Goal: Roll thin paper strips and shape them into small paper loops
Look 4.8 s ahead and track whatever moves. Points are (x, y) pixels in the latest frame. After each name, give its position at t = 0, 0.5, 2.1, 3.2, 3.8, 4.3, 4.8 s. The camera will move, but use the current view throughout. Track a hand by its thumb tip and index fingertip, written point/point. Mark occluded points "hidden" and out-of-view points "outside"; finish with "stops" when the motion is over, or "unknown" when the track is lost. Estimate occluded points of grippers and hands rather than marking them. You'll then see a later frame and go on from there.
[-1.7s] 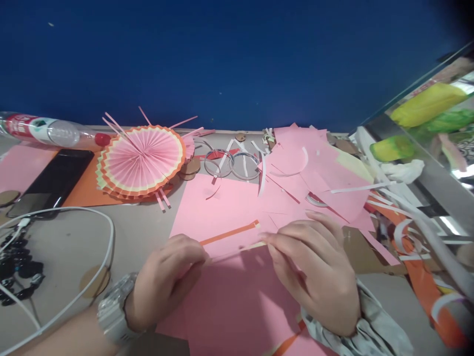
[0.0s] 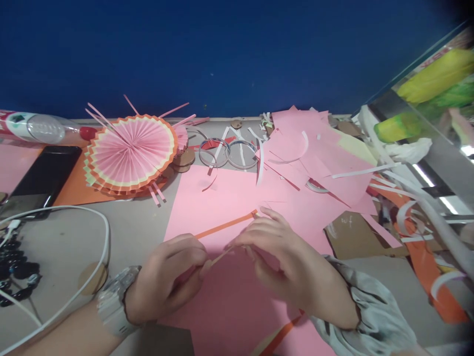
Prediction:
pale yellow paper strip: (224, 253) (233, 250) (323, 266) (205, 249) stops
left hand: (213, 263)/(217, 270) (225, 285)/(231, 285) outside/(259, 301) (219, 314)/(228, 250) (215, 312)/(226, 250) stops
right hand: (269, 248)/(248, 249) (265, 239)/(242, 245) (330, 260)/(338, 269) (224, 237)/(234, 242) stops

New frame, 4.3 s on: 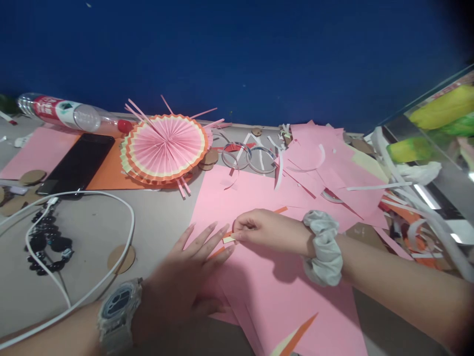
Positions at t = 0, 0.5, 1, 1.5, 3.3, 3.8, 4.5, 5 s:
pale yellow paper strip: (229, 239) (229, 242) (228, 241) (227, 241) (223, 255) (220, 260) (235, 240) (235, 237)
left hand: (238, 299)/(248, 242) (239, 299)/(248, 243) (240, 304)/(248, 242) (238, 300)/(244, 242) (236, 289)/(244, 238) stops

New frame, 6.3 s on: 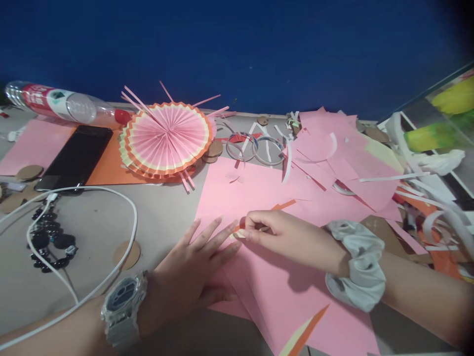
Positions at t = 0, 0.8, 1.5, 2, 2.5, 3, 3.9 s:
left hand: (249, 293)/(253, 239) (250, 290)/(254, 237) (249, 290)/(249, 237) (250, 292)/(249, 235) (248, 292)/(249, 234) (249, 291)/(249, 233) (252, 285)/(254, 224)
right hand: (256, 225)/(275, 234) (261, 224)/(277, 232) (262, 221)/(276, 229) (262, 220)/(276, 228) (263, 219)/(274, 228) (262, 219)/(274, 227) (268, 214)/(279, 227)

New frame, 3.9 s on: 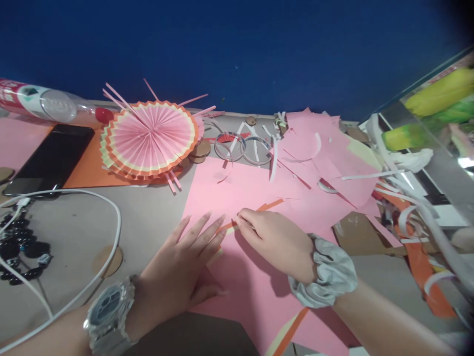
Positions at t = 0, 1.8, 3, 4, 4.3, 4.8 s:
pale yellow paper strip: (230, 230) (224, 232) (235, 225) (234, 227) (238, 223) (241, 222)
left hand: (238, 287)/(240, 225) (240, 285)/(240, 227) (234, 281)/(240, 231) (237, 266)/(244, 223) (252, 267)/(251, 218) (257, 274)/(252, 217)
right hand: (254, 214)/(264, 227) (246, 216)/(250, 228) (261, 211)/(268, 220) (257, 215)/(259, 222) (259, 216)/(258, 222) (264, 212)/(269, 223)

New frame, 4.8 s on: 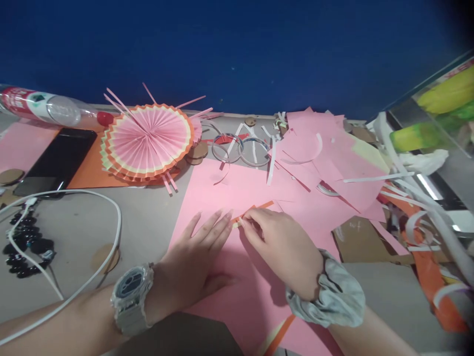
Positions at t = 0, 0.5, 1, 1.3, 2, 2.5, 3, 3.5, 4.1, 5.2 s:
pale yellow paper strip: (236, 224) (240, 224) (236, 226) (236, 226) (240, 224) (240, 224) (244, 220) (244, 222) (247, 221) (240, 222)
left hand: (249, 277)/(247, 219) (251, 275)/(247, 219) (247, 279)/(243, 223) (249, 291)/(252, 225) unknown
right hand: (259, 215)/(264, 226) (262, 214)/(267, 218) (266, 213)/(270, 220) (264, 211)/(271, 219) (264, 211)/(270, 218) (264, 213)/(269, 218) (276, 208)/(278, 212) (273, 207)/(276, 212) (279, 206)/(281, 210) (265, 212)/(265, 217)

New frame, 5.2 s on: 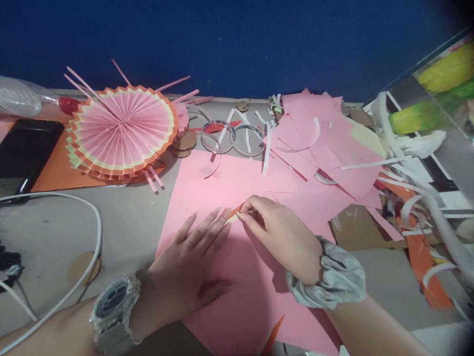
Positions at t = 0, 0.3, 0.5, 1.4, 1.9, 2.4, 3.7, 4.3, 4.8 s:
pale yellow paper strip: (233, 219) (235, 217) (236, 216) (233, 220) (233, 222) (237, 216) (238, 215) (242, 210) (239, 213)
left hand: (248, 281)/(245, 219) (247, 281)/(245, 218) (248, 282)/(244, 218) (248, 282)/(252, 227) (248, 282)/(250, 229) (249, 281)/(246, 219) unknown
right hand: (260, 207)/(259, 212) (262, 205)/(265, 212) (264, 203)/(264, 210) (266, 208)/(265, 213) (260, 211)/(264, 219) (267, 202)/(269, 208) (264, 203)/(266, 209) (259, 206)/(269, 202) (269, 202)/(269, 199)

